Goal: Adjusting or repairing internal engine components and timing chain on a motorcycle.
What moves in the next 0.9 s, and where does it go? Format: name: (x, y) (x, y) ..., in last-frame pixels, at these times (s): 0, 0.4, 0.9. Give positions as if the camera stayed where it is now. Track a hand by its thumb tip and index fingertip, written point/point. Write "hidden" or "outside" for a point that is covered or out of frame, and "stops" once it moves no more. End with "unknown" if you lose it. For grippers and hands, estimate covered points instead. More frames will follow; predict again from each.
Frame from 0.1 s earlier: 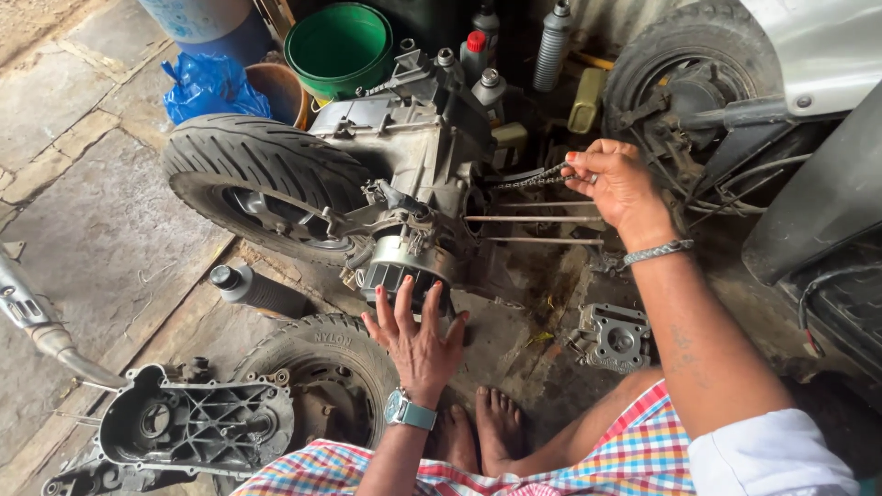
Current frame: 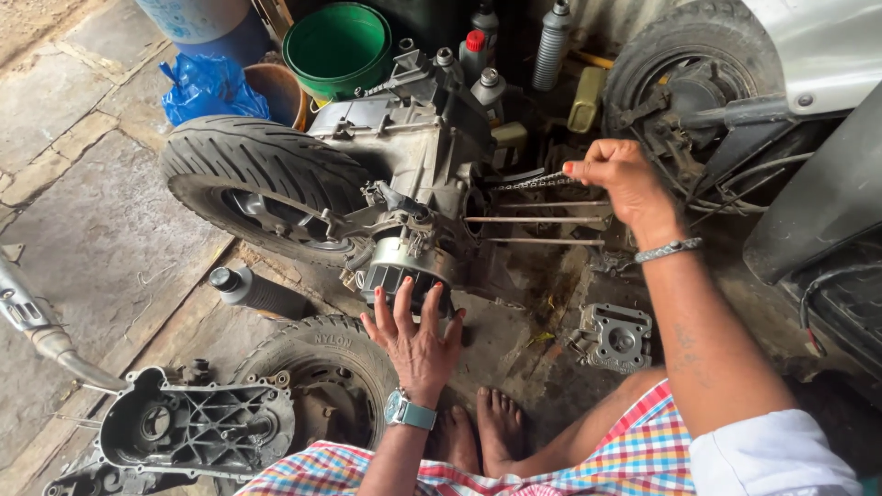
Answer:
left hand: (459, 316)/(438, 287) (461, 314)/(440, 287) (446, 299)/(402, 266)
right hand: (574, 163)/(596, 169) (569, 192)/(576, 187) (562, 145)/(566, 145)

